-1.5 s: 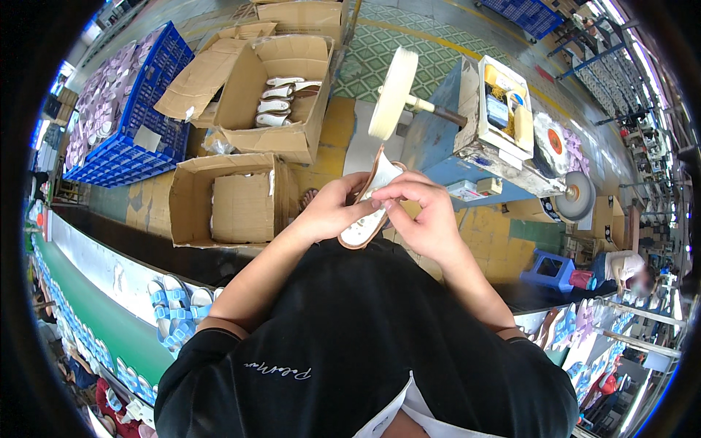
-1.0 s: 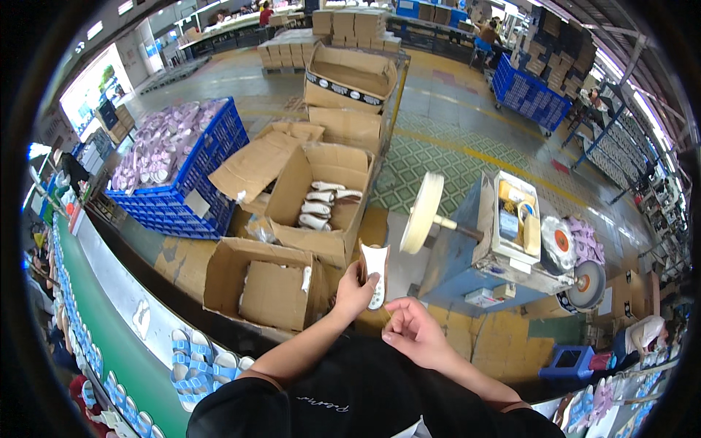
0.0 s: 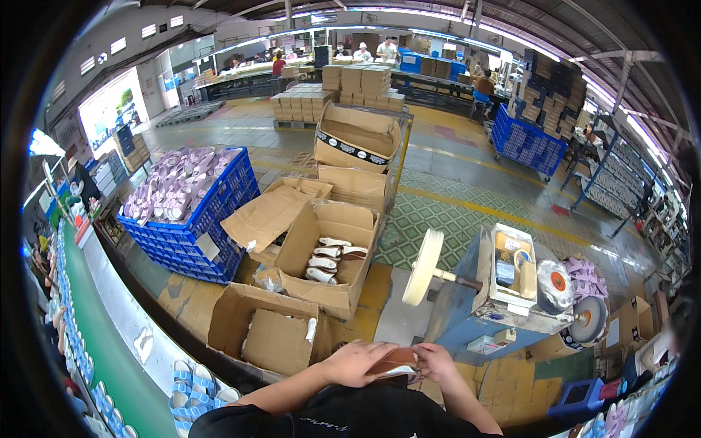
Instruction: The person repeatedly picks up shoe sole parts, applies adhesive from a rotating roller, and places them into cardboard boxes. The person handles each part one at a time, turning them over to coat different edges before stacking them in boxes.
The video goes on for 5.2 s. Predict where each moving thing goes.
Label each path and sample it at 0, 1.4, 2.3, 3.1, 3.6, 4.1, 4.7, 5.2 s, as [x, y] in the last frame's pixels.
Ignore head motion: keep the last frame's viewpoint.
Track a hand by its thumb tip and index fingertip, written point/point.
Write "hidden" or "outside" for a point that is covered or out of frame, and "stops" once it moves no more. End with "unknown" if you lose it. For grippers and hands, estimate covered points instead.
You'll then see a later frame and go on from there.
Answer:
white and brown wedge sole: [394, 364] [399, 346] [358, 338] [296, 335] [308, 325] [299, 326] stops
left hand: [382, 374]/[396, 345] [396, 358]/[392, 325] [363, 348]/[348, 322] [298, 343]/[293, 341] [310, 334]/[304, 331] [318, 346]/[310, 347] [365, 361]/[361, 357] [365, 367]/[364, 367]
right hand: [414, 348]/[410, 351] [397, 360]/[406, 327] [365, 350]/[368, 326] [388, 373]/[394, 382] [388, 377]/[392, 387] [389, 372]/[389, 379] [426, 392]/[429, 388] outside

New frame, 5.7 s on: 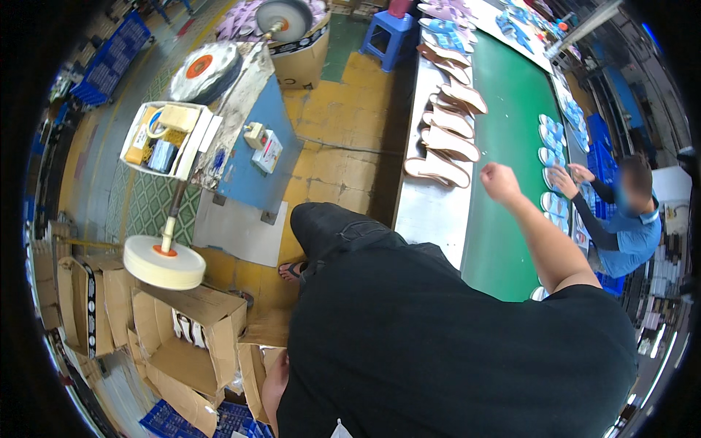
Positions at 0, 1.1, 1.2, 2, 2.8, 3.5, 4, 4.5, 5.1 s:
left hand: [291, 356]/[295, 350] [329, 366]/[319, 357] [331, 367]/[321, 358] [342, 354]/[331, 352] [343, 360]/[333, 357] [352, 350]/[339, 348] [348, 357]/[338, 355] [354, 361]/[347, 356] [345, 358]/[341, 352]
right hand: [482, 175]/[484, 173] [438, 162]/[440, 153] [437, 162]/[440, 154] [435, 174]/[440, 145] stops

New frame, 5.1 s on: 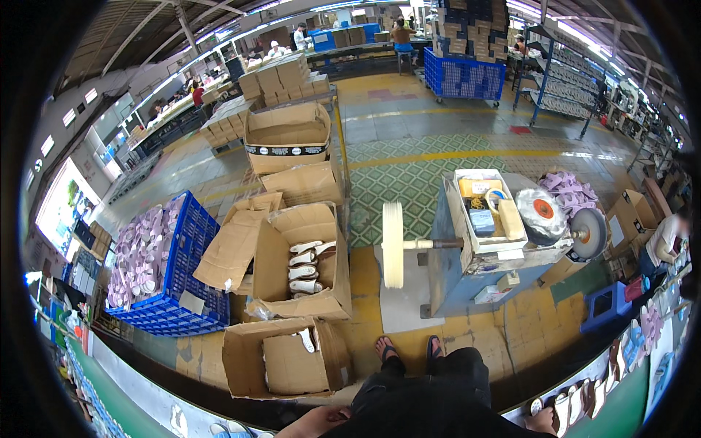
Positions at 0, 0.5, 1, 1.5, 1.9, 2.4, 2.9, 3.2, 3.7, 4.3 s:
white and brown wedge sole: [537, 408] [537, 408] [537, 408] [537, 408] [534, 384] [430, 356] [411, 340] [417, 341] [411, 342] [418, 345]
white and brown wedge sole: hidden hidden hidden hidden hidden [449, 369] [434, 355] [439, 358] [436, 363] [440, 359]
left hand: [341, 422]/[344, 416] [339, 428]/[341, 425] [365, 403]/[371, 400] [365, 390]/[366, 389] [407, 368]/[410, 366] [411, 324]/[447, 337] [381, 334]/[432, 327] [421, 353]/[435, 334] [415, 351]/[430, 333] [423, 359]/[436, 339]
right hand: [523, 420]/[549, 410] [522, 419]/[550, 410] [532, 411]/[551, 404] [532, 406]/[550, 399] [519, 392]/[536, 385] [433, 374]/[451, 332] [412, 360]/[434, 319] [419, 366]/[447, 317] [413, 374]/[444, 316] [415, 373]/[447, 327]

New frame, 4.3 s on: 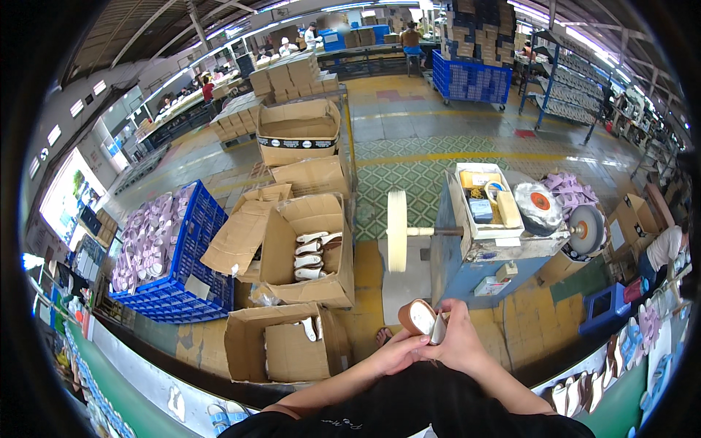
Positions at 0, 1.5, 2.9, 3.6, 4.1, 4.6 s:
white and brown wedge sole: [418, 319] [406, 320] [394, 328] [386, 312] [398, 318] [412, 323]
white and brown wedge sole: [439, 327] [439, 323] [495, 242] [488, 206] stops
left hand: [423, 335]/[436, 319] [422, 343]/[435, 318] [381, 316]/[407, 313] [377, 305]/[385, 293] [399, 314]/[389, 294] [418, 330]/[404, 291]
right hand: [415, 349]/[447, 305] [429, 348]/[445, 309] [494, 260]/[503, 244] [428, 315]/[429, 298] [415, 340]/[416, 320] [420, 311]/[417, 299]

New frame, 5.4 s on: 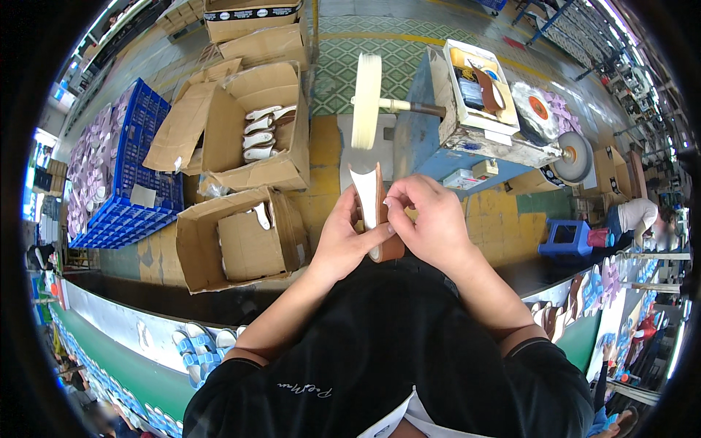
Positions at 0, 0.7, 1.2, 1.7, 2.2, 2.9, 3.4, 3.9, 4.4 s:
white and brown wedge sole: [375, 210] [376, 222] [373, 225] [376, 219] [379, 217] [363, 231] [367, 203] [369, 179] [370, 172]
left hand: [394, 228]/[377, 183] [386, 248]/[380, 213] [381, 249]/[374, 216] [377, 246]/[373, 210] [379, 247]/[377, 217] [365, 222]/[377, 205] [351, 195]/[337, 188] [353, 173]/[357, 171] [353, 163]/[359, 160]
right hand: [393, 203]/[398, 196] [394, 217]/[396, 214] [390, 224]/[394, 220] [391, 209]/[390, 190] [382, 225]/[381, 188] [383, 229]/[382, 197] [368, 230]/[378, 214] [364, 188]/[375, 184] [360, 170]/[369, 172]

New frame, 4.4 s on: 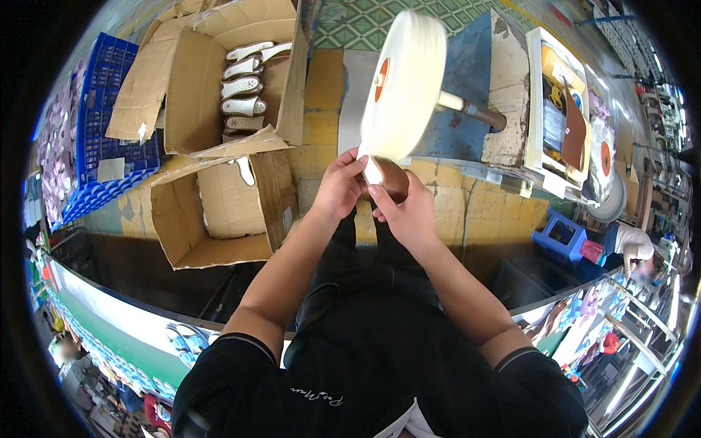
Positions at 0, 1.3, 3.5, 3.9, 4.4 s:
white and brown wedge sole: [384, 178] [401, 170] [393, 176] stops
left hand: [363, 157]/[371, 149] [379, 154]/[388, 153] [384, 157]/[404, 161] stops
right hand: [372, 187]/[384, 182] [386, 177]/[403, 180] [382, 180]/[396, 182] [386, 171]/[397, 175] [388, 184]/[399, 182]

